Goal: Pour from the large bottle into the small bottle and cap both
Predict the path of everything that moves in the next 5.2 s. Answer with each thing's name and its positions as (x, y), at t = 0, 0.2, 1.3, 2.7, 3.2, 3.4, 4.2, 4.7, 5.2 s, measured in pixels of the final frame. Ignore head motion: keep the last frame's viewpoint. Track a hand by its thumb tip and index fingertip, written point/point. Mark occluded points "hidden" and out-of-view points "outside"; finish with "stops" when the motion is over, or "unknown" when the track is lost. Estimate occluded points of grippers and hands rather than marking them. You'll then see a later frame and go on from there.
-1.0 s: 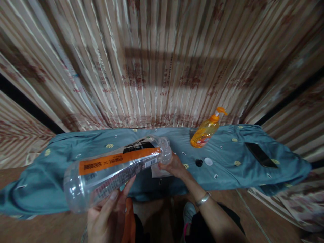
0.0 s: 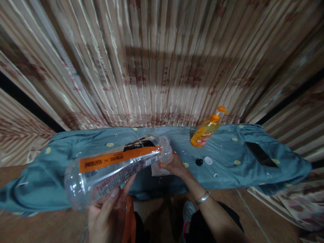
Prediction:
large clear bottle with orange label: (113, 169) (113, 169) (112, 169) (113, 170) (112, 170) (112, 170) (110, 168) (111, 162) (110, 167)
left hand: (118, 181)/(114, 177) (119, 180)/(113, 174) (120, 180)/(115, 183) (116, 183)/(111, 177) (113, 185)/(110, 186) (113, 185)/(110, 183) (110, 181)/(105, 168) (109, 176)/(105, 166) (110, 181)/(104, 166)

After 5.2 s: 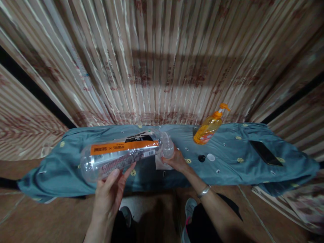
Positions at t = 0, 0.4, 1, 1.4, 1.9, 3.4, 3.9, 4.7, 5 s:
left hand: (121, 165)/(115, 154) (121, 165)/(115, 156) (124, 164)/(117, 157) (125, 164)/(117, 157) (123, 163)/(119, 166) (123, 161)/(119, 161) stops

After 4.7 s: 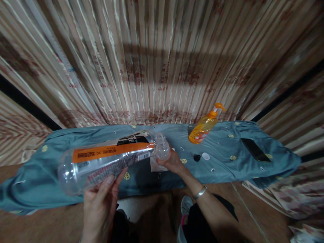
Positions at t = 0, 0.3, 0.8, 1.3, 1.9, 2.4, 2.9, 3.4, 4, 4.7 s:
left hand: (114, 170)/(109, 167) (114, 169)/(111, 167) (114, 170)/(110, 171) (114, 171)/(110, 174) (115, 170)/(109, 173) (116, 171)/(110, 169) (119, 169)/(113, 167) stops

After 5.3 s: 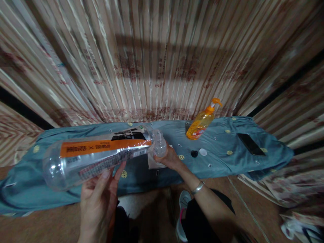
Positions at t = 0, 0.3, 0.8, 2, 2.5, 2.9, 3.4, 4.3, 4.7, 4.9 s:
large clear bottle with orange label: (97, 155) (97, 155) (98, 154) (105, 152) (103, 154) (101, 157) (101, 157) stops
left hand: (111, 165)/(106, 165) (112, 166)/(106, 162) (113, 165)/(107, 162) (113, 165)/(105, 159) (111, 165)/(104, 156) (113, 166)/(107, 163) (114, 165)/(105, 157) (114, 166)/(107, 165) stops

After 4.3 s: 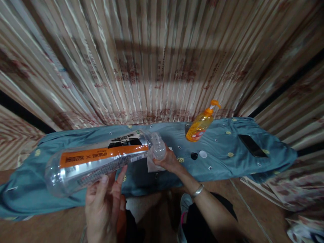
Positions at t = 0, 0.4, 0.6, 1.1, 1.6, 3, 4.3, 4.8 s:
large clear bottle with orange label: (98, 162) (98, 159) (98, 159) (98, 160) (98, 160) (102, 156) (100, 152) (100, 156)
left hand: (110, 171)/(105, 170) (108, 169)/(102, 168) (107, 169)/(103, 169) (108, 169)/(103, 165) (109, 170)/(104, 165) (106, 165)/(103, 161) (105, 160)/(102, 158) (107, 164)/(104, 163)

